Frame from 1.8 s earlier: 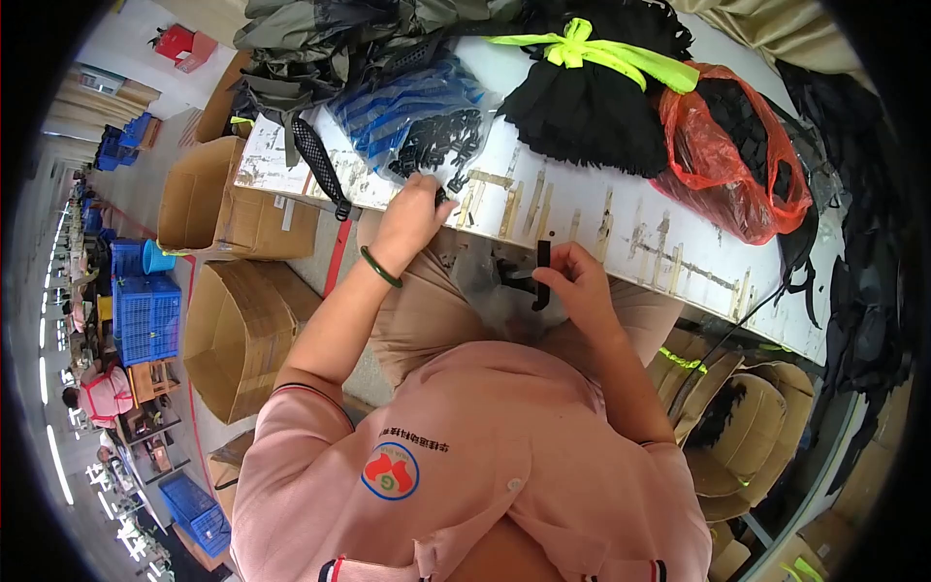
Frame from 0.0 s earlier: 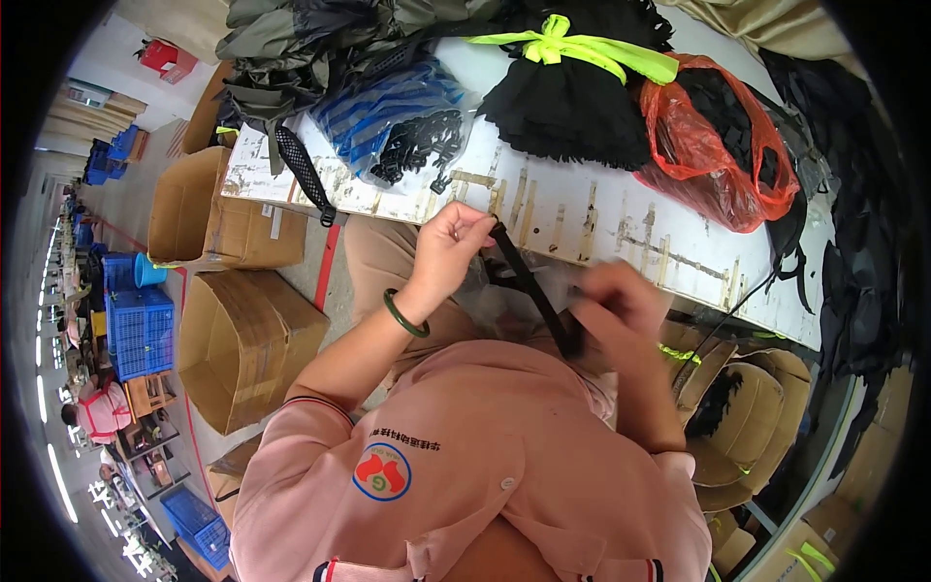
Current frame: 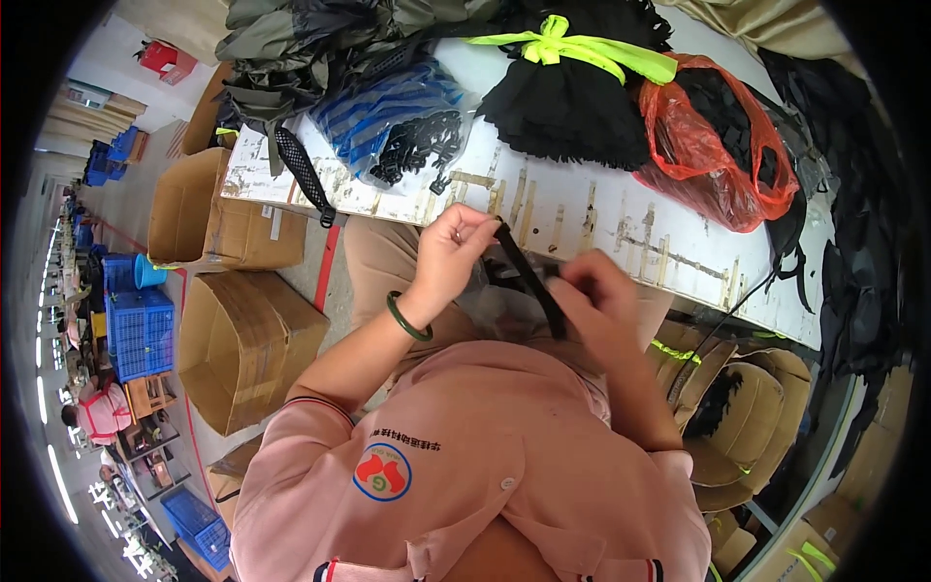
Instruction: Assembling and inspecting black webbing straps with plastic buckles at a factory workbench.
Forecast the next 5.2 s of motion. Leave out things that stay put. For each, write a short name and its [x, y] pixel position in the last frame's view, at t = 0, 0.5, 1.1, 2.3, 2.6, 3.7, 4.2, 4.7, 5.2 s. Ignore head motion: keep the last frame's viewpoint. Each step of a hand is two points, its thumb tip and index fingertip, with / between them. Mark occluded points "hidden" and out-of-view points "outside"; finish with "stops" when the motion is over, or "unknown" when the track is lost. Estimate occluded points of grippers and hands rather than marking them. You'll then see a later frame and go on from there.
black webbing strap: [532, 284] [529, 294] [529, 303] [523, 302] [533, 280] [500, 325] [488, 317] [483, 312] [473, 331]
small black plastic buckle: [499, 227] [528, 260] [526, 266] [525, 264] [534, 277] [547, 276] [546, 267] [539, 256] [536, 275]
left hand: [493, 231]/[490, 230] [518, 270]/[518, 256] [515, 276]/[515, 267] [522, 288]/[519, 274] [525, 311]/[528, 299] [545, 286]/[556, 289] [538, 279]/[533, 282] [529, 261]/[530, 273] [530, 281]/[527, 288]
right hand: [570, 306]/[580, 308] [535, 277]/[540, 283] [532, 281]/[538, 284] [545, 273]/[544, 272] [553, 273]/[552, 274] [553, 279]/[549, 265] [733, 138]/[745, 146] [703, 157]/[708, 154] [565, 278]/[547, 270]

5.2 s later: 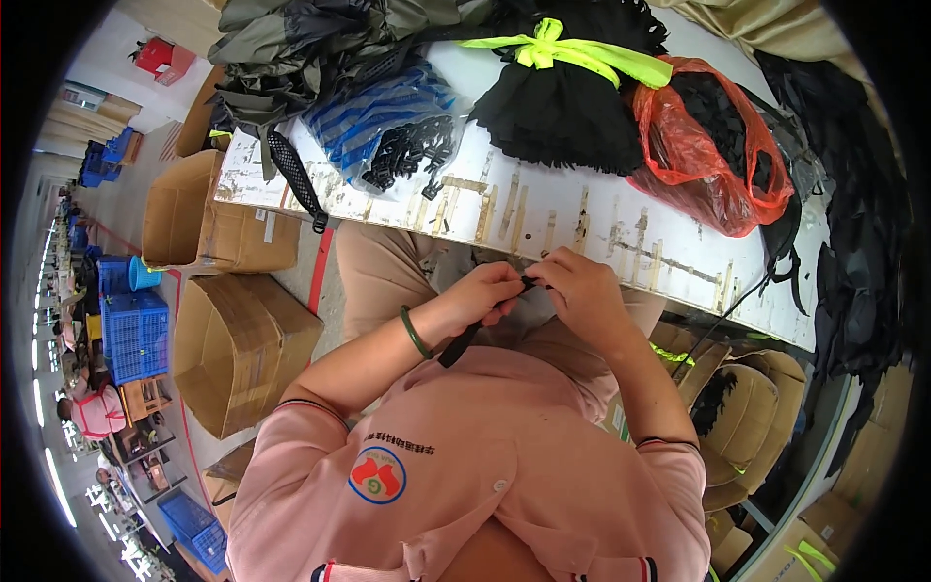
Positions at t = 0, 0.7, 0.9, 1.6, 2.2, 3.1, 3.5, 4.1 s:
black webbing strap: [465, 336] [458, 339] [472, 314] [513, 257] [514, 260] [475, 328] [487, 314] [471, 338]
small black plastic buckle: [528, 279] [521, 262] [519, 256] hidden hidden hidden hidden hidden
short black fabric loop: hidden hidden hidden [542, 253] [544, 254] [536, 271] [535, 279] hidden
left hand: [522, 286]/[519, 292] [508, 284]/[514, 284] [512, 267]/[515, 266] [530, 259]/[531, 248] [530, 261]/[532, 246] [532, 287]/[530, 288] [524, 272]/[533, 272] [535, 291]/[529, 282]
right hand: [557, 283]/[539, 275] [530, 286]/[516, 277] [532, 271]/[527, 255] [542, 274]/[546, 263] [546, 271]/[549, 262] [554, 286]/[561, 279] [545, 282]/[549, 278] [544, 280]/[547, 284]

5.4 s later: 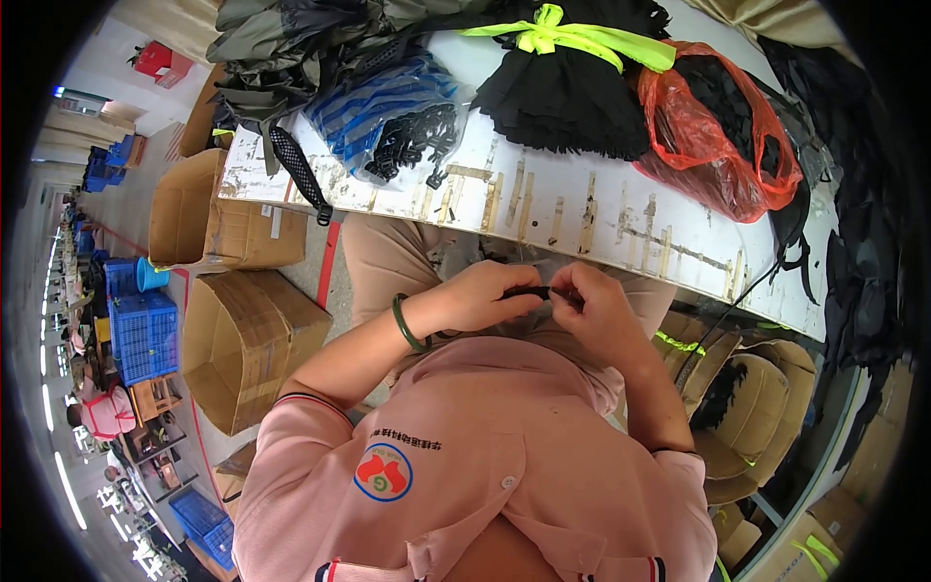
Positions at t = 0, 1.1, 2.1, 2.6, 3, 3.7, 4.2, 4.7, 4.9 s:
black webbing strap: [527, 291] [541, 294] [500, 273] hidden hidden hidden hidden hidden hidden
black webbing strap: hidden hidden hidden [525, 163] [560, 235] [516, 267] [532, 277] [519, 280] [519, 281]
small black plastic buckle: hidden hidden hidden hidden hidden [493, 211] [526, 240] [520, 249] [511, 249]
left hand: [540, 305]/[533, 299] [543, 309]/[534, 310] [519, 129]/[501, 112] [519, 186]/[512, 185] [514, 327]/[510, 319] [482, 207]/[492, 192] [518, 247]/[518, 242] [508, 241]/[516, 244] [505, 234]/[508, 236]
right hand: [559, 299]/[564, 288] [554, 300]/[563, 289] [507, 299]/[510, 276] [559, 218]/[544, 226] [581, 167]/[579, 173] [517, 258]/[521, 260] [539, 244]/[540, 255] [533, 264]/[531, 257] [553, 308]/[551, 309]

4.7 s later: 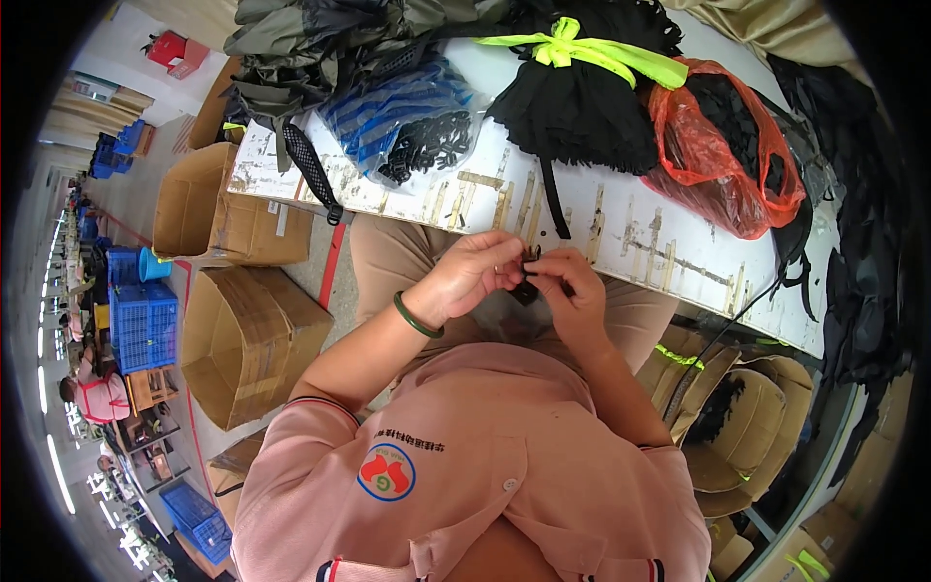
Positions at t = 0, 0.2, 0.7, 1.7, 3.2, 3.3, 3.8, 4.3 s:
black webbing strap: [525, 288] [526, 289] [529, 290] [541, 271] [488, 312] [489, 314] [481, 330] [481, 332]
small black plastic buckle: [528, 258] [519, 258] [529, 249] [550, 252] [538, 270] [541, 268] [534, 265] [535, 276]
left hand: [516, 249]/[524, 252] [513, 243]/[516, 244] [515, 254]/[513, 243] [527, 308]/[523, 294] [529, 281]/[528, 287] [529, 276]/[528, 281] [532, 274]/[532, 274] [533, 283]/[534, 286]
right hand: [540, 273]/[539, 265] [559, 316]/[557, 317] [528, 263]/[536, 268] [561, 260]/[563, 260] [724, 130]/[735, 135] [740, 124]/[749, 131] [565, 274]/[548, 266] [557, 283]/[543, 277]

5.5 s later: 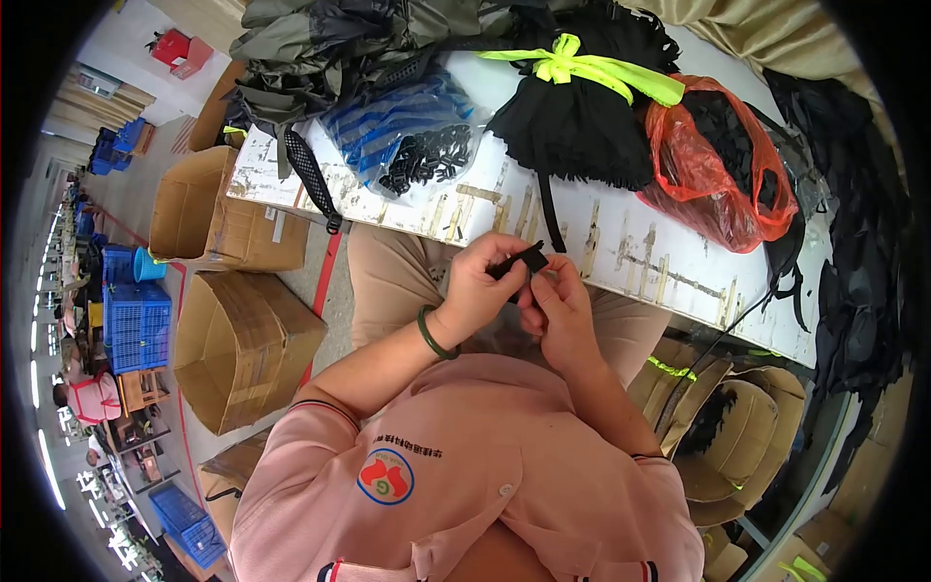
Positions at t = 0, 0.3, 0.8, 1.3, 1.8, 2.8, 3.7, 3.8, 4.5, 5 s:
black webbing strap: [508, 265] [512, 270] [523, 324] [504, 308] [516, 308] [507, 318] [575, 301] [544, 299] hidden hidden
black webbing strap: [548, 211] [548, 211] [548, 211] [548, 211] [548, 211] [548, 211] [548, 211] [548, 211] [544, 246] [559, 234]
short black fabric loop: [534, 258] [540, 260] [531, 324] [537, 283] [542, 288] [538, 283] hidden hidden hidden hidden
left hand: [523, 266]/[525, 254] [525, 269]/[528, 255] [525, 332]/[529, 324] [532, 291]/[526, 292] [534, 284]/[546, 275] [522, 291]/[515, 282] [520, 307]/[524, 303] [532, 283]/[525, 274] [530, 289]/[521, 320] [455, 184]/[450, 167]
right hand: [538, 280]/[540, 271] [543, 276]/[546, 268] [542, 313]/[551, 311] [548, 298]/[551, 293] [549, 292]/[554, 289] [551, 284]/[557, 285] [628, 284]/[634, 285] [588, 297]/[598, 287] [562, 218]/[528, 227] [551, 253]/[556, 253]

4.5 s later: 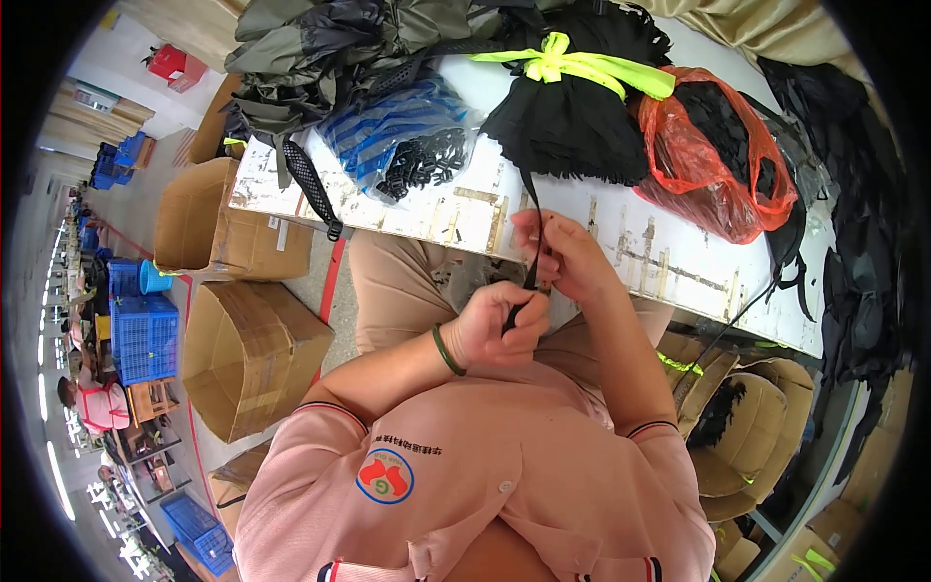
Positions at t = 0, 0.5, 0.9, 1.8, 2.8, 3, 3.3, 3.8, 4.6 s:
black webbing strap: [537, 244] [553, 232] [541, 245] [539, 293] [580, 325] [535, 285] [533, 294] [536, 296] [541, 278]
small black plastic buckle: hidden hidden [444, 175] [528, 248] [498, 249] [505, 234] [533, 254] [532, 263] [549, 262]
left hand: [526, 288]/[519, 319] [450, 187]/[444, 170] [441, 183]/[441, 171] [522, 259]/[521, 253] [500, 242]/[499, 243] [499, 239]/[495, 235] [520, 263]/[518, 254] [518, 274]/[519, 263] [523, 316]/[526, 305]
right hand: [555, 216]/[523, 226] [546, 252]/[552, 251] [535, 267]/[541, 263] [542, 261]/[542, 270] [663, 378]/[645, 370] [563, 285]/[572, 288] [534, 269]/[541, 274] [539, 272]/[542, 277] [561, 266]/[561, 266]

